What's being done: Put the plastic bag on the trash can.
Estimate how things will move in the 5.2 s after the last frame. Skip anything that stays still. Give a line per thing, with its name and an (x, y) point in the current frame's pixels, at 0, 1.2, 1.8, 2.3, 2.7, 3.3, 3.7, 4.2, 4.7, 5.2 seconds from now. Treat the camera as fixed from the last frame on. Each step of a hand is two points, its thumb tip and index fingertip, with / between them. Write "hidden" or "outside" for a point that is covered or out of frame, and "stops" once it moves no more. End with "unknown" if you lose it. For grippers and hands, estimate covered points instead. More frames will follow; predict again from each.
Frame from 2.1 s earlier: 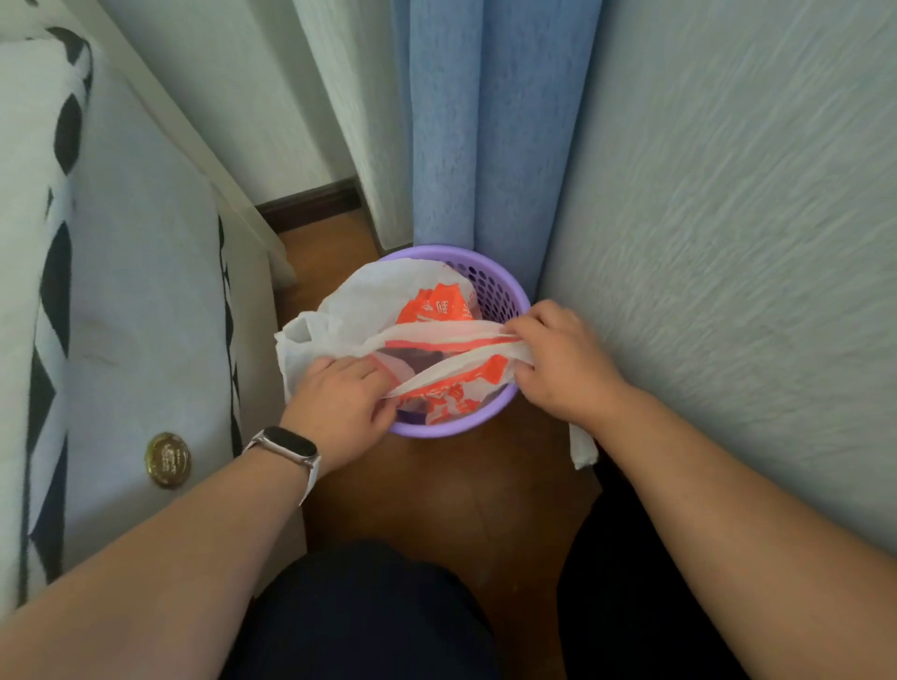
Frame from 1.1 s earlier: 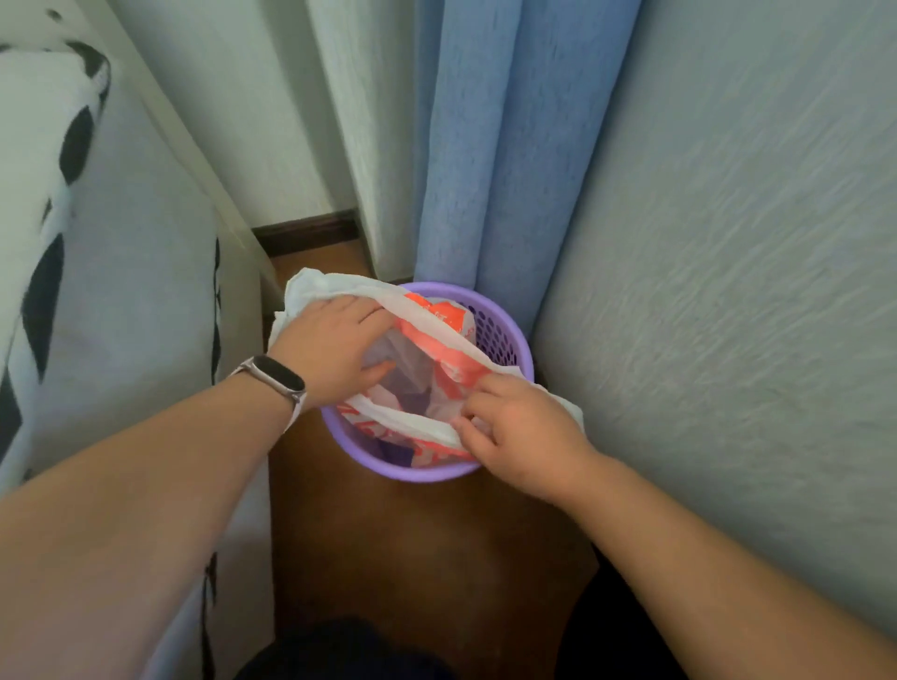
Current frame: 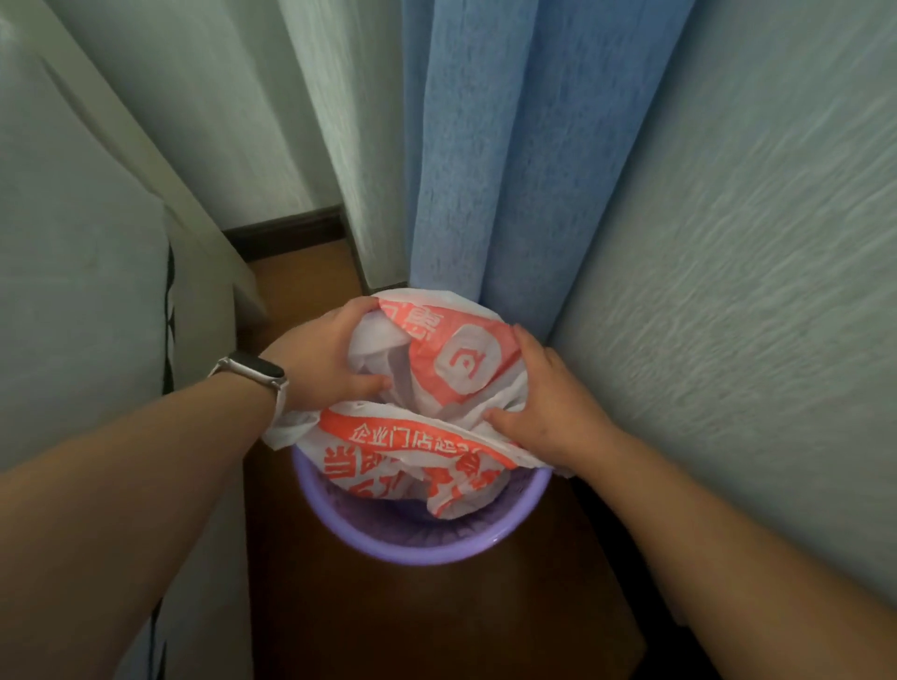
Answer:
white plastic bag with orange print: (421, 400) (407, 428) (406, 438) (393, 425) (422, 424) (422, 431) (380, 445) (416, 386) (430, 406) (452, 416)
purple perforated trash can: (421, 456) (421, 456) (421, 456) (421, 456) (421, 456) (426, 448) (397, 489) (444, 560) (438, 652) outside
left hand: (392, 379)/(383, 297) (377, 519)/(325, 542) (323, 538)/(308, 527) (346, 375)/(326, 314) (376, 346)/(367, 306) (388, 428)/(382, 368) (530, 529)/(496, 486) (423, 430)/(421, 437) (372, 365)/(391, 379) (455, 392)/(460, 351)
right hand: (484, 411)/(504, 325) (508, 560)/(510, 583) (515, 554)/(513, 553) (471, 409)/(461, 352) (484, 376)/(482, 308) (519, 394)/(518, 352) (511, 453)/(483, 415) (491, 415)/(478, 390) (484, 366)/(487, 365) (474, 366)/(498, 386)

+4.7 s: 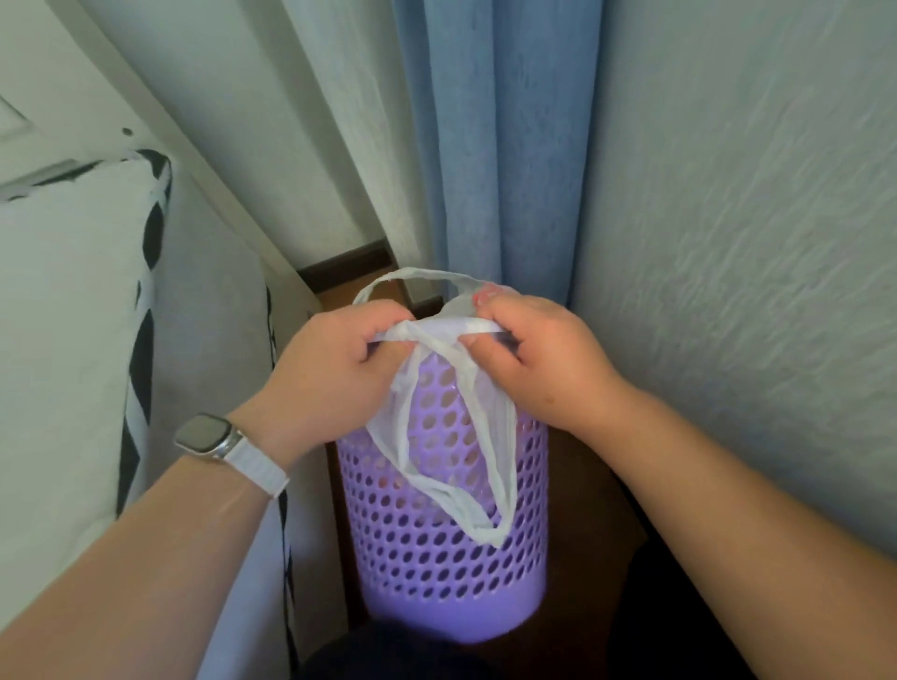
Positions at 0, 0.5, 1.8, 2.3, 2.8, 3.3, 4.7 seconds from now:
white plastic bag with orange print: (442, 358) (453, 359) (435, 354) (428, 327) (433, 320) (439, 328) (443, 323)
purple perforated trash can: (446, 477) (445, 480) (443, 462) (459, 460) (473, 466) (467, 466) (446, 458)
left hand: (403, 333)/(416, 343) (449, 340)/(456, 320) (414, 325)/(415, 342) (392, 307)/(403, 325) (392, 307)/(403, 323) (418, 315)/(425, 316) (409, 325)/(429, 322)
right hand: (470, 328)/(479, 332) (462, 327)/(485, 342) (470, 327)/(475, 314) (488, 303)/(499, 311) (485, 294)/(497, 316) (485, 302)/(492, 304) (470, 320)/(471, 311)

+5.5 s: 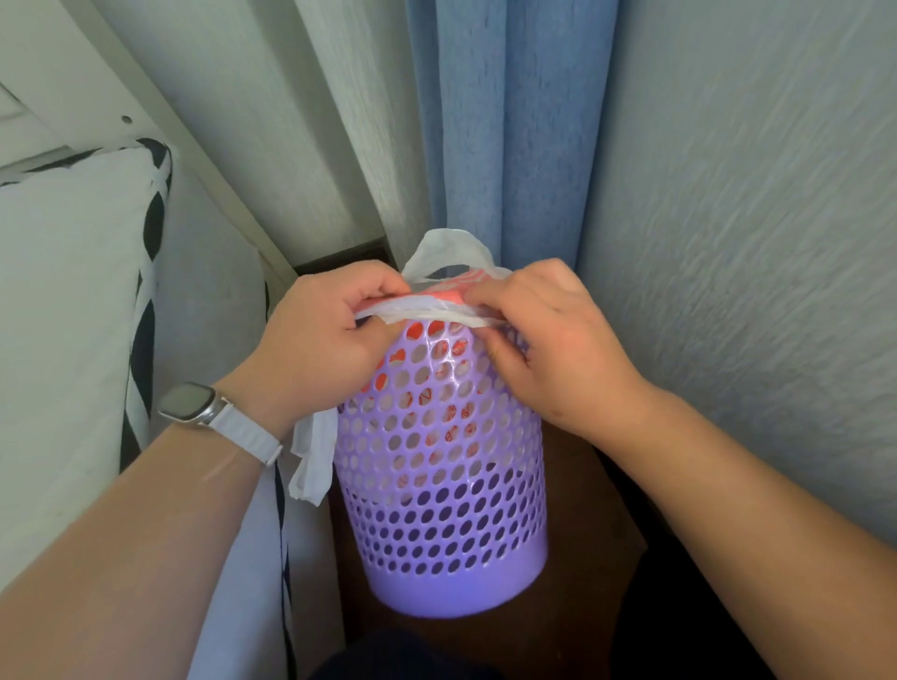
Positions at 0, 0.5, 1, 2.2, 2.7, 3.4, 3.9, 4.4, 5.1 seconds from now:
white plastic bag with orange print: (437, 308) (444, 293) (454, 306) (443, 295) (443, 298) (464, 335) (452, 288) (452, 292) (448, 299)
purple perforated trash can: (443, 451) (447, 445) (448, 464) (433, 454) (457, 462) (421, 470) (417, 451) (437, 455) (444, 461)
left hand: (393, 318)/(420, 307) (427, 286)/(423, 302) (434, 304)/(397, 330) (404, 289)/(374, 319) (438, 288)/(381, 319) (459, 327)/(410, 347) (374, 296)/(354, 312) (390, 295)/(365, 315) (406, 307)/(378, 323)
right hand: (485, 320)/(473, 298) (478, 320)/(467, 303) (481, 308)/(487, 286) (491, 293)/(501, 300) (498, 284)/(498, 289) (517, 325)/(476, 303) (512, 306)/(499, 237) (494, 301)/(513, 309) (487, 297)/(490, 289)

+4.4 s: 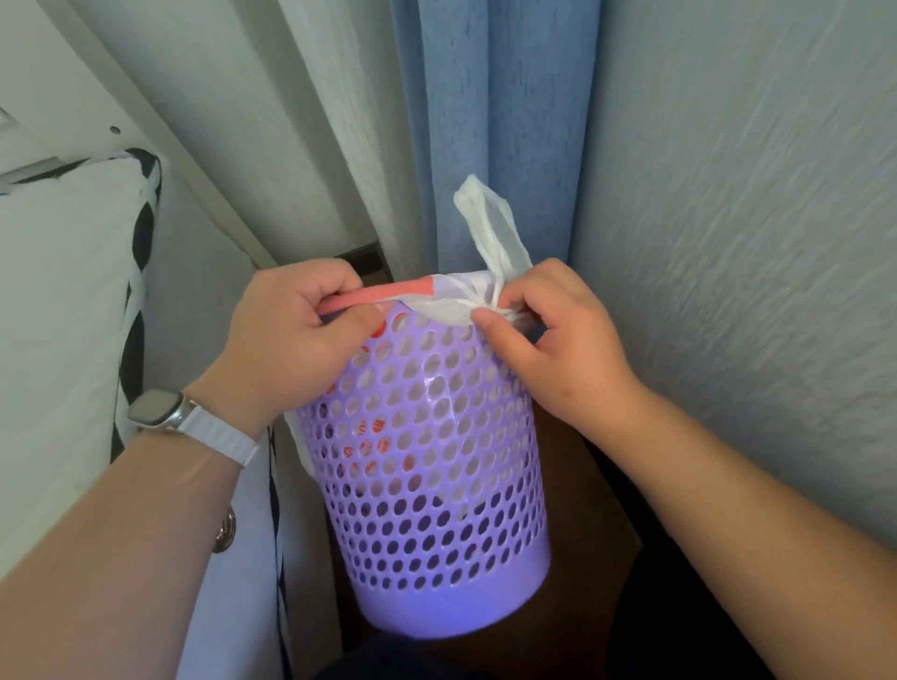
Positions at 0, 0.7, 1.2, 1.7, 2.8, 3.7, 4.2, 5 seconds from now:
white plastic bag with orange print: (442, 297) (437, 304) (453, 318) (446, 312) (454, 319) (454, 327) (451, 336) (446, 331)
purple perforated trash can: (429, 460) (436, 466) (440, 474) (418, 440) (438, 455) (457, 454) (434, 468) (440, 476)
left hand: (379, 301)/(355, 322) (396, 313)/(368, 330) (439, 312)/(447, 298) (389, 302)/(404, 302) (448, 308)/(430, 311) (429, 319)/(424, 315) (432, 313)/(409, 321) (465, 333)/(458, 306)
right hand: (483, 305)/(502, 313) (476, 302)/(479, 294) (457, 315)/(479, 318) (490, 306)/(503, 305) (469, 310)/(498, 314) (483, 310)/(503, 308) (471, 321)/(484, 315) (468, 317)/(491, 327)

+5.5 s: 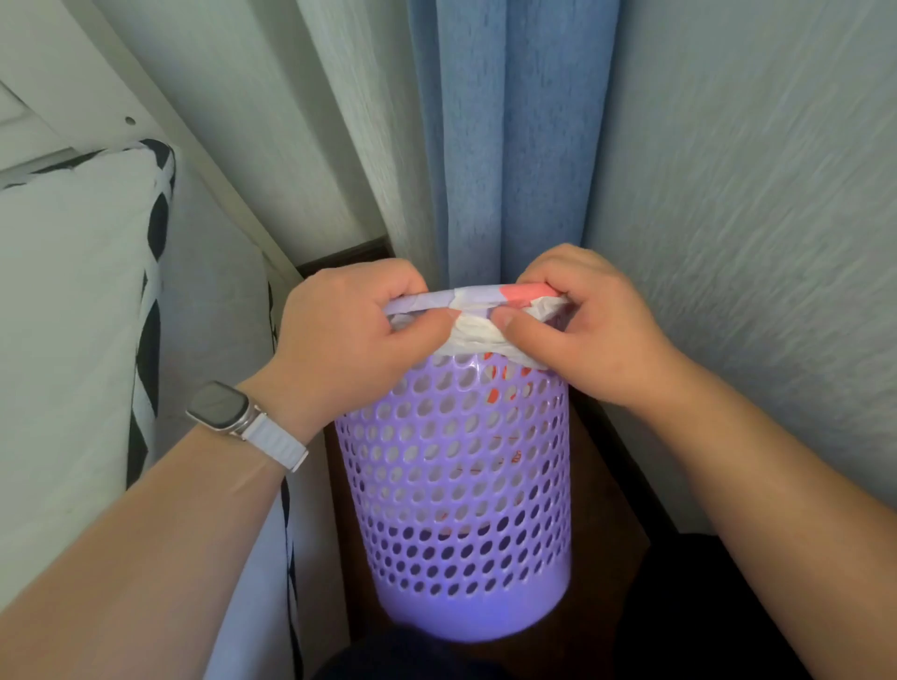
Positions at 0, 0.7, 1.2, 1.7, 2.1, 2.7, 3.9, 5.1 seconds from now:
white plastic bag with orange print: (469, 320) (467, 328) (470, 305) (472, 310) (460, 303) (467, 300) (461, 273) (466, 291)
purple perforated trash can: (460, 465) (447, 456) (486, 451) (456, 452) (453, 451) (474, 443) (467, 442) (468, 448)
left hand: (441, 303)/(410, 321) (440, 314)/(459, 305) (422, 289)/(434, 294) (465, 301)/(458, 285) (436, 282)/(429, 291) (432, 282)/(423, 298) (412, 268)/(410, 278) (412, 288)/(416, 296)
right hand: (495, 302)/(514, 301) (472, 309)/(499, 316) (496, 281)/(517, 262) (496, 296)/(522, 300) (496, 294)/(507, 290) (498, 288)/(515, 245) (544, 256)/(534, 252) (517, 279)/(510, 275)

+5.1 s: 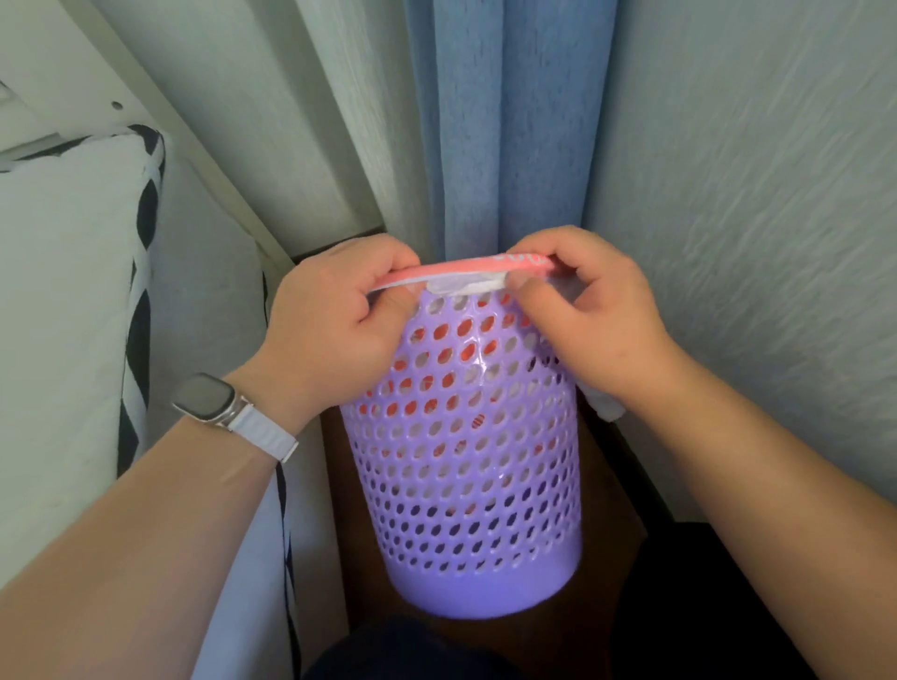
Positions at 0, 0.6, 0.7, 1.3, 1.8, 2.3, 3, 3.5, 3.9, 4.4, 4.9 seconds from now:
white plastic bag with orange print: (462, 278) (469, 290) (466, 293) (468, 289) (474, 300) (479, 304) (475, 306) (463, 320) (462, 313) stops
purple perforated trash can: (465, 437) (451, 427) (447, 432) (457, 443) (445, 445) (471, 435) (467, 420) (468, 445) (459, 435) (461, 426) (466, 367)
left hand: (407, 275)/(412, 283) (462, 285)/(465, 273) (464, 287)/(461, 275) (420, 287)/(407, 296) (440, 289)/(444, 288) (410, 284)/(411, 290) (414, 286)/(424, 285) (434, 291)/(459, 270) (433, 299)/(426, 307) (440, 313)/(445, 308) (422, 357)/(425, 352)
right hand: (515, 266)/(508, 261) (489, 286)/(504, 291) (483, 288)/(501, 295) (499, 279)/(510, 283) (476, 293)/(500, 302) (511, 273)/(541, 289) (506, 279)/(531, 283) (483, 294)/(528, 309) (495, 303)/(500, 302) (495, 312)/(500, 309) (504, 346)/(514, 345)

